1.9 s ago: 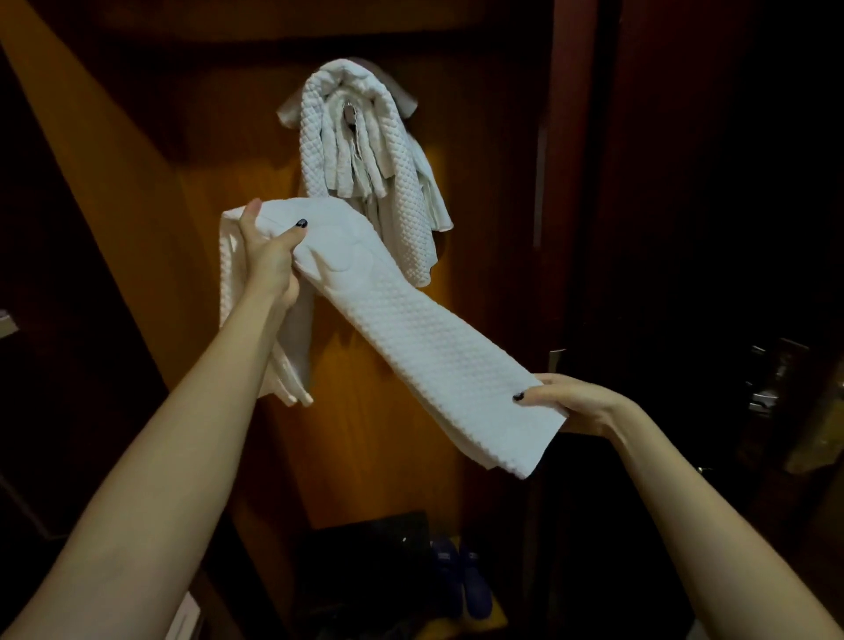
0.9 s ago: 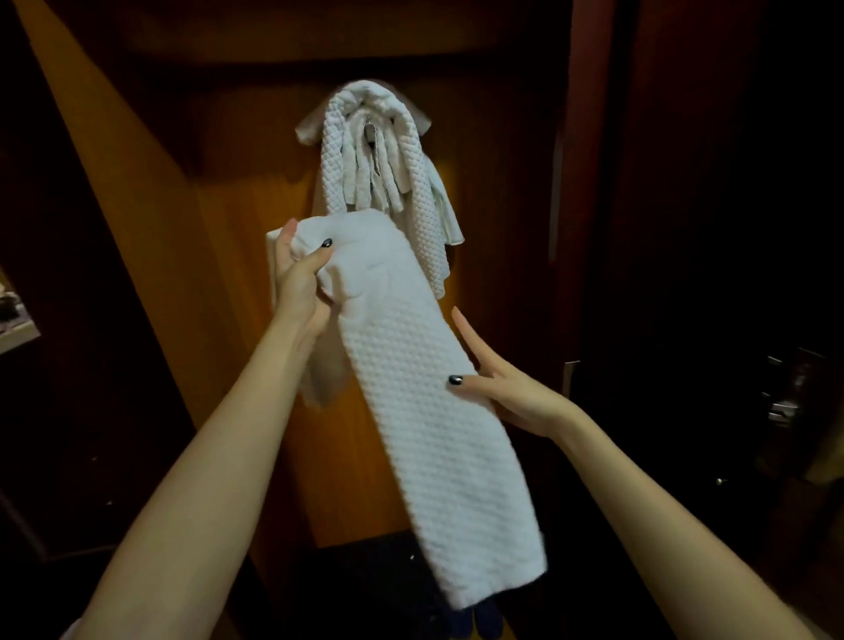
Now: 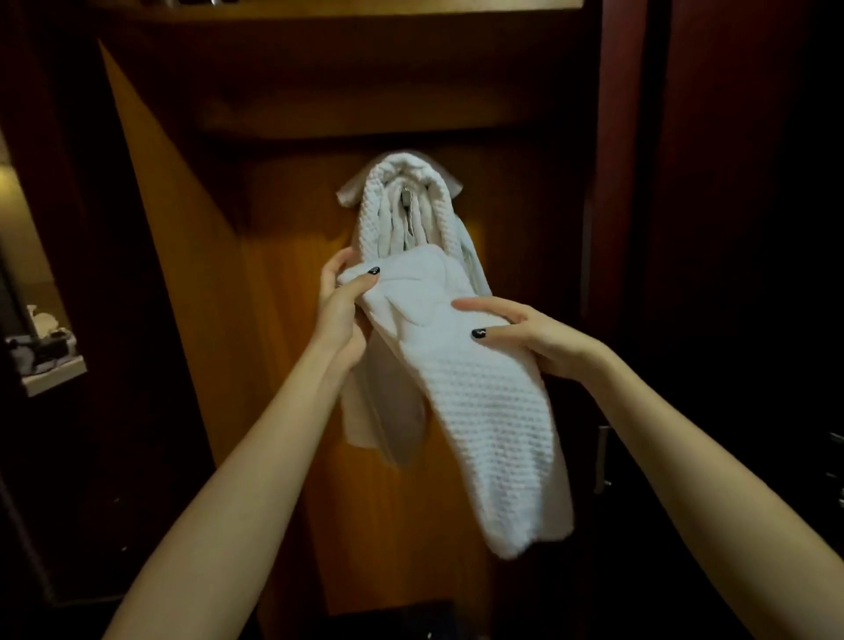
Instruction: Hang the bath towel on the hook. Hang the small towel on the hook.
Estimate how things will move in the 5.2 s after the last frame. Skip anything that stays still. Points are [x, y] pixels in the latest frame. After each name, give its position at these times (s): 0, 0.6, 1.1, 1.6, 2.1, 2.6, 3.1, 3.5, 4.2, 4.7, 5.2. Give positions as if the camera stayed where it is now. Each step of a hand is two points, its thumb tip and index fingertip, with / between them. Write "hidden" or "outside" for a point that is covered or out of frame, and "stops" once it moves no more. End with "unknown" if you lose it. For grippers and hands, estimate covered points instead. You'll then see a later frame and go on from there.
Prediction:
white waffle-textured bath towel: [425, 301] [415, 217] [401, 129] [399, 140] [399, 140] [402, 140] [398, 149] stops
left hand: [378, 277]/[355, 249] [353, 220]/[340, 191] [347, 135]/[345, 105] [357, 159]/[364, 142] [357, 179]/[359, 157] [369, 146]/[378, 136] [352, 218]/[356, 199] [303, 436]/[311, 403] outside outside outside
right hand: [476, 338]/[452, 308] [489, 231]/[461, 213] [449, 119]/[438, 102] [439, 155]/[428, 151] [442, 170]/[436, 174] [436, 141]/[420, 134] [443, 213]/[442, 186] [356, 435]/[349, 397] outside outside outside

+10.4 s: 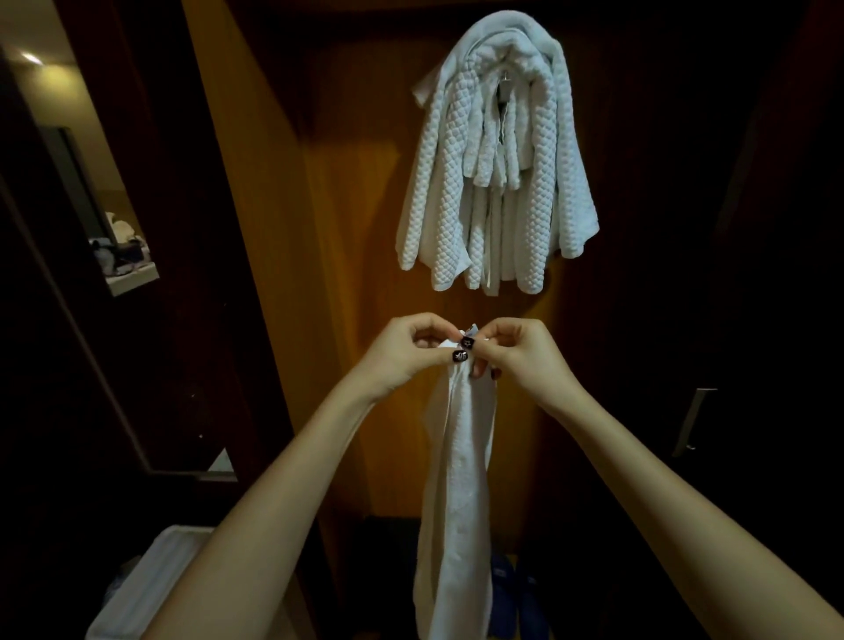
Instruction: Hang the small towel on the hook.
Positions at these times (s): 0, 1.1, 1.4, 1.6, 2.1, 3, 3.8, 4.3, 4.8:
small white towel with purple flower logo: [458, 501] [448, 458] [418, 444] [419, 451] [422, 470] [466, 479] [447, 535] [447, 520] [463, 498]
left hand: [464, 355]/[462, 338] [408, 300]/[413, 302] [400, 300]/[406, 300] [413, 296]/[417, 292] [375, 310]/[378, 311] [381, 335]/[385, 329] [444, 359]/[468, 360] [448, 359]/[455, 342] [441, 351]/[439, 343]
right hand: [467, 341]/[468, 354] [511, 368]/[544, 369] [483, 361]/[474, 329] [456, 349]/[459, 293] [479, 379]/[495, 387] [525, 343]/[536, 345] [471, 382]/[473, 381] [448, 348]/[469, 352] [486, 370]/[522, 370]

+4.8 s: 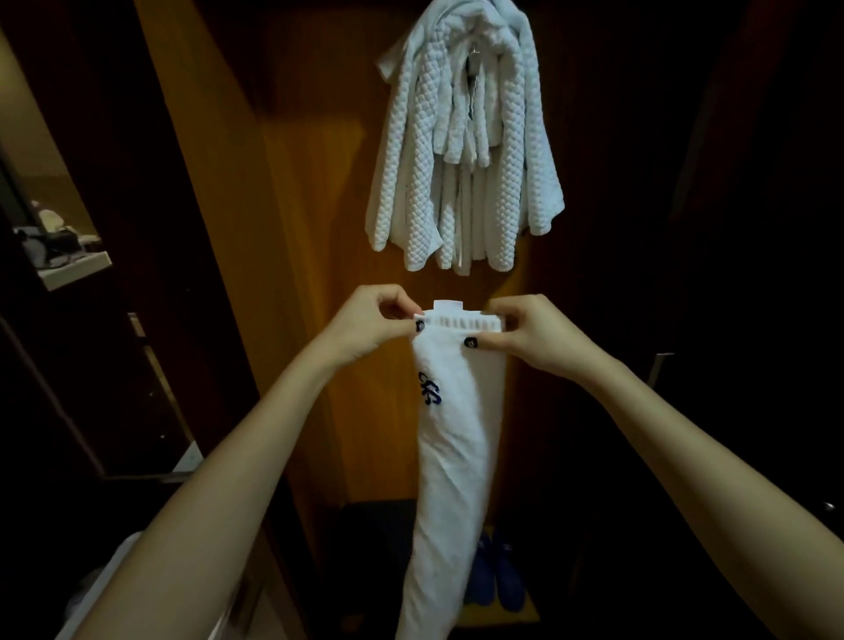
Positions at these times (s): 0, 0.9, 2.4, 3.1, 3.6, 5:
small white towel with purple flower logo: [452, 468] [459, 421] [547, 400] [485, 248] [456, 32] outside
left hand: [423, 327]/[421, 319] [467, 310]/[455, 274] [478, 438]/[461, 418] [390, 264]/[374, 244] [336, 27]/outside outside
right hand: [468, 343]/[504, 341] [474, 253]/[484, 241] [649, 256]/[663, 256] [681, 156]/[645, 135] outside [700, 8]/[705, 27]

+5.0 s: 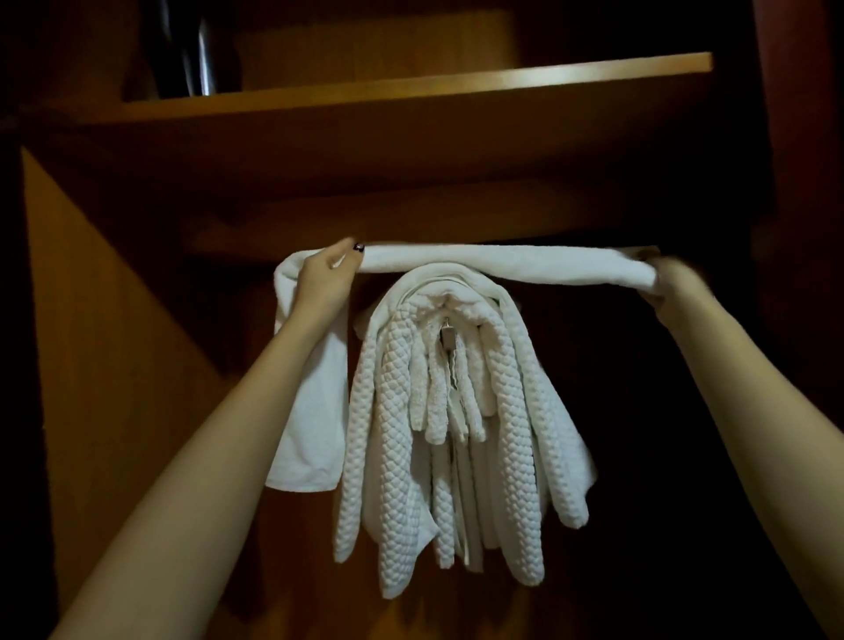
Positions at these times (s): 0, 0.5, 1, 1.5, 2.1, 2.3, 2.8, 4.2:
left hand: [356, 249]/[348, 234] [352, 307]/[347, 285] [317, 373]/[321, 370] [311, 363]/[321, 348] [334, 378]/[312, 346] [325, 399]/[308, 374] [339, 429]/[324, 386] [360, 441]/[344, 403]
right hand: [697, 262]/[708, 275] [601, 377]/[597, 357] [538, 378]/[548, 332] [609, 365]/[589, 327] [588, 432]/[587, 374] [573, 445]/[562, 390] [587, 417]/[575, 382] [567, 453]/[554, 431]

